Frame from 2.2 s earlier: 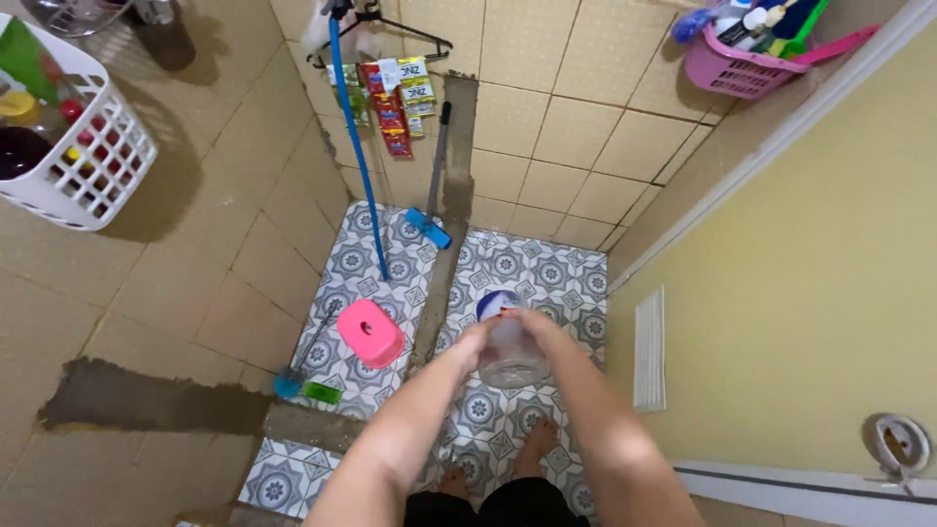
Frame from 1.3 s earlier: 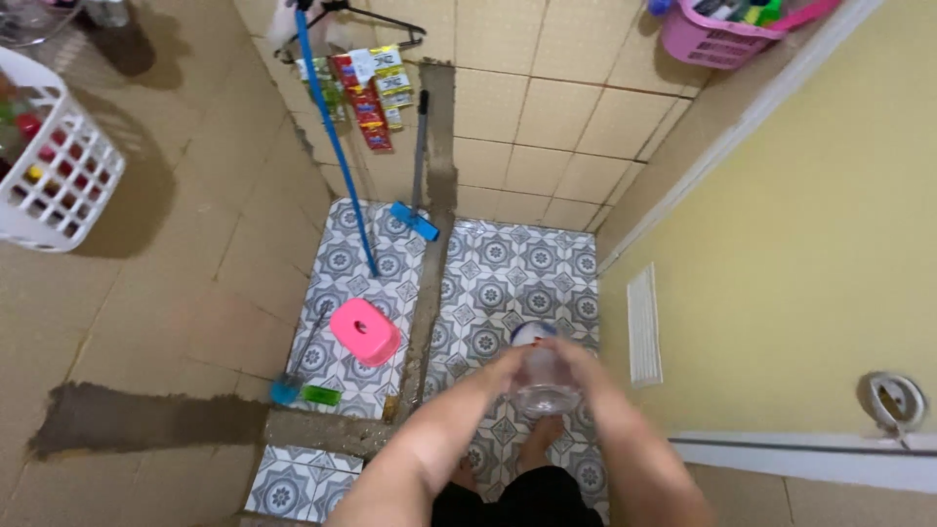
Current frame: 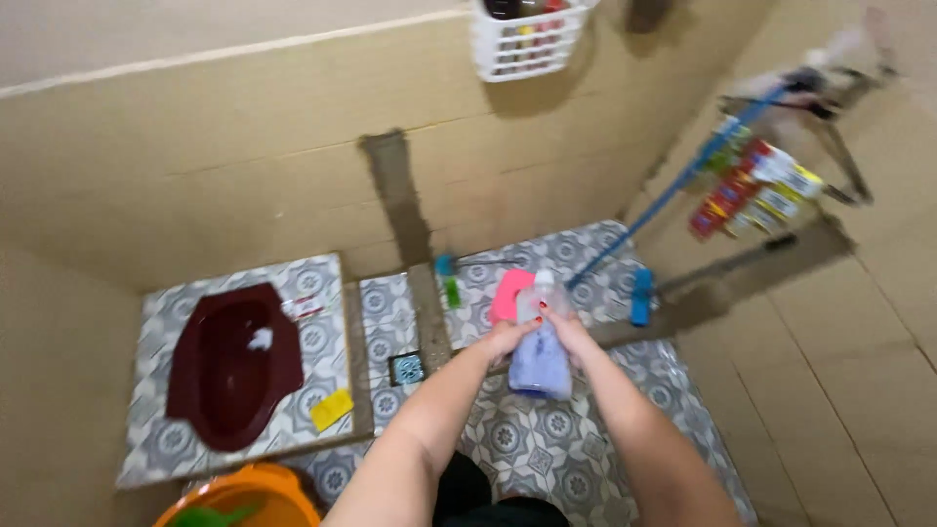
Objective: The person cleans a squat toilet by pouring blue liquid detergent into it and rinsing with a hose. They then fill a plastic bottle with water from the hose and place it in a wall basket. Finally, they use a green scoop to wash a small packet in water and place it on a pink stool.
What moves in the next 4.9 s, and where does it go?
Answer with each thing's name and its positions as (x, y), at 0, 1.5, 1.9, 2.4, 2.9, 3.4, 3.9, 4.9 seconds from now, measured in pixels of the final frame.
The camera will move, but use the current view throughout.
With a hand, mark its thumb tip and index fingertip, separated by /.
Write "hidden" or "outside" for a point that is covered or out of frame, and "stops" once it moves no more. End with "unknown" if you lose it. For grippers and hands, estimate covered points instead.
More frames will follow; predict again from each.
clear plastic detergent bottle: (542, 340) (501, 371) (534, 430) (606, 352) (645, 393) (725, 321) (640, 406) (474, 375)
left hand: (552, 323)/(538, 330) (475, 372)/(488, 380) (508, 442)/(519, 444) (587, 343)/(589, 355) (629, 386)/(631, 397) (714, 311)/(708, 323) (631, 414)/(631, 422) (481, 359)/(453, 375)
right hand: (524, 299)/(547, 307) (472, 381)/(478, 365) (505, 448)/(504, 426) (577, 347)/(582, 337) (614, 394)/(613, 381) (702, 319)/(703, 307) (611, 420)/(608, 404) (458, 378)/(441, 345)

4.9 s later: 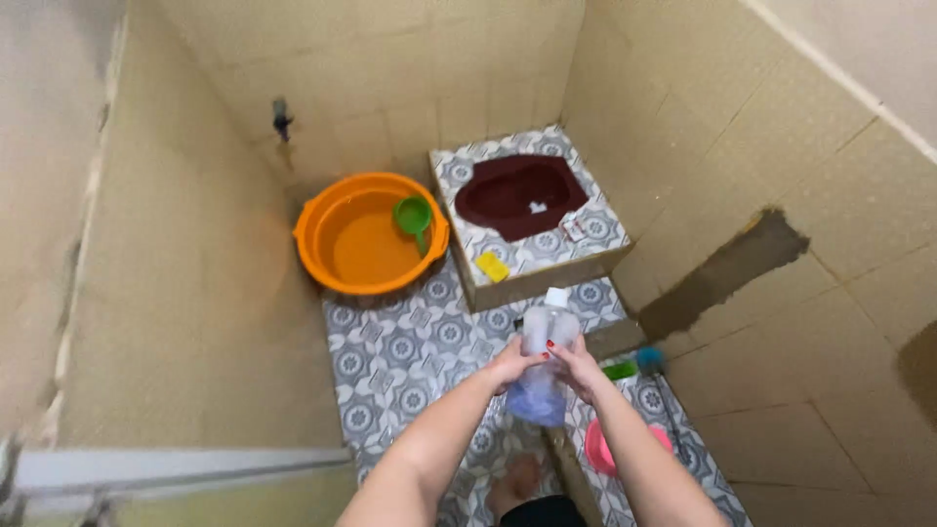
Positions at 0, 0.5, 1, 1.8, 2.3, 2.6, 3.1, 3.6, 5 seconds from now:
clear plastic detergent bottle: (545, 360) (578, 291) (585, 172) (629, 226) (609, 287) (587, 319) (574, 323) (588, 278) (688, 336)
left hand: (563, 360)/(541, 342) (581, 262)/(571, 280) (579, 149)/(572, 169) (631, 202)/(621, 218) (616, 264)/(609, 274) (610, 299)/(592, 315) (582, 311)/(575, 316) (611, 261)/(593, 260) (700, 348)/(710, 315)
right hand: (540, 339)/(567, 328) (561, 255)/(575, 275) (576, 142)/(587, 163) (633, 199)/(635, 220) (619, 263)/(629, 284) (610, 273)/(613, 311) (587, 296)/(591, 318) (620, 245)/(628, 272) (751, 412)/(763, 431)

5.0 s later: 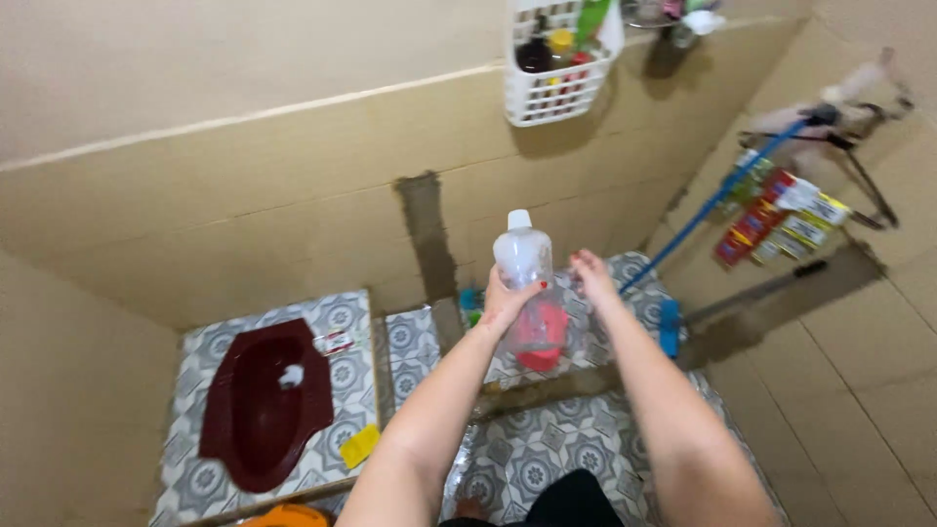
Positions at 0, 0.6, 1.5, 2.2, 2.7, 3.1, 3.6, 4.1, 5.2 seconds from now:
clear plastic detergent bottle: (529, 285) (651, 231) (673, 199) (611, 220) (471, 261) (380, 293) (401, 280) (400, 278) (388, 255)
blue hose: (713, 202) (713, 202) (713, 202) (718, 205) (598, 232) (574, 224) (584, 205) (584, 199) (578, 207)
gray tap handle: (823, 114) (823, 114) (830, 130) (835, 133) hidden hidden hidden hidden hidden
left hand: (550, 282)/(505, 263) (679, 231)/(625, 211) (693, 195)/(649, 184) (633, 216)/(590, 210) (489, 250)/(447, 252) (402, 283)/(357, 295) (419, 280)/(385, 271) (415, 281)/(382, 269) (405, 245)/(373, 248)
right hand: (571, 254)/(579, 250) (776, 169)/(796, 140) (817, 153)/(818, 150) (680, 218)/(690, 211) (524, 244)/(530, 248) (523, 228)/(528, 231) (525, 213)/(530, 214) (525, 205)/(529, 208) (522, 214)/(525, 217)

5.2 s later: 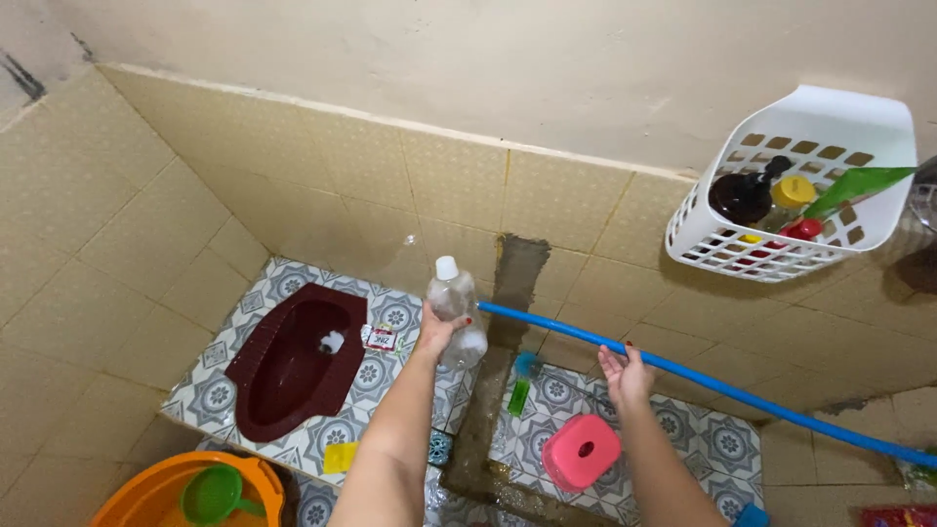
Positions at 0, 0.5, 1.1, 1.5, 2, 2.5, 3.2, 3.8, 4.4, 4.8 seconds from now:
clear plastic detergent bottle: (455, 313) (453, 314) (450, 319) (459, 324) (439, 322) (506, 335) (751, 424) (765, 415) (778, 425) (792, 417)
blue hose: (700, 378) (692, 350) (692, 362) (697, 364) (692, 378) (804, 458) (893, 492) stops
left hand: (476, 314)/(445, 296) (468, 329)/(444, 303) (468, 322)/(440, 306) (474, 324)/(440, 307) (453, 316)/(428, 309) (526, 341)/(500, 319) (775, 453)/(750, 408) (796, 446)/(765, 400) (807, 447)/(775, 398) (813, 446)/(780, 392)
right hand: (625, 343)/(628, 346) (641, 320)/(645, 323) (633, 333)/(639, 338) (633, 333)/(638, 336) (623, 346)/(631, 353) (626, 400)/(627, 395) outside outside outside (819, 431)/(823, 425)

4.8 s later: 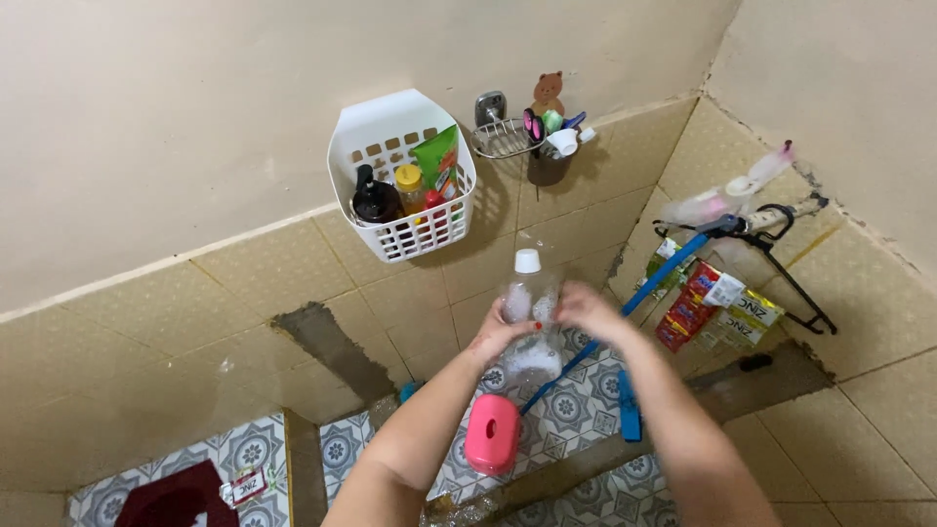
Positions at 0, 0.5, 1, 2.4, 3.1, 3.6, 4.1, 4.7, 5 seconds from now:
clear plastic detergent bottle: (531, 315) (676, 364) outside hidden hidden hidden hidden hidden hidden
left hand: (547, 327)/(521, 301) (677, 376)/(668, 342) outside outside (905, 409)/(905, 377) (542, 374)/(520, 335) (406, 390)/(381, 364) (347, 358)/(308, 361) (334, 399)/(299, 399)
right hand: (548, 313)/(556, 304) (664, 382)/(704, 349) outside unknown

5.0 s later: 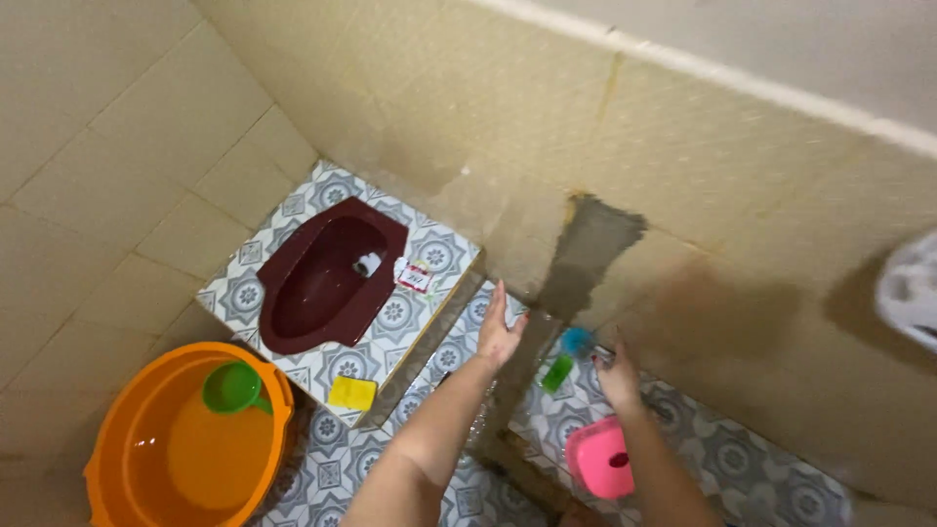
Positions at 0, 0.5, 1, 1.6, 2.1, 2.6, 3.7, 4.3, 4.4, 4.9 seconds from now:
toilet brush with blue bristles: (603, 353) (603, 353) (619, 368) (600, 349) (479, 294) (422, 239) (412, 181) (408, 191) stops
left hand: (528, 316)/(500, 280) (499, 339)/(478, 310) (523, 356)/(509, 328) (530, 366)/(525, 337) (472, 324)/(459, 301) (424, 304)/(397, 282) (425, 323)/(393, 299) (349, 313)/(332, 306) (307, 334)/(291, 330) (260, 396)/(237, 400)
right hand: (591, 350)/(615, 327) (544, 346)/(554, 323) (605, 364)/(609, 353) (595, 345)/(595, 351) (460, 311)/(459, 308) (418, 261)/(422, 258) (407, 204)/(423, 191) (383, 296)/(379, 291) (367, 311)/(362, 306) (285, 378)/(275, 371)

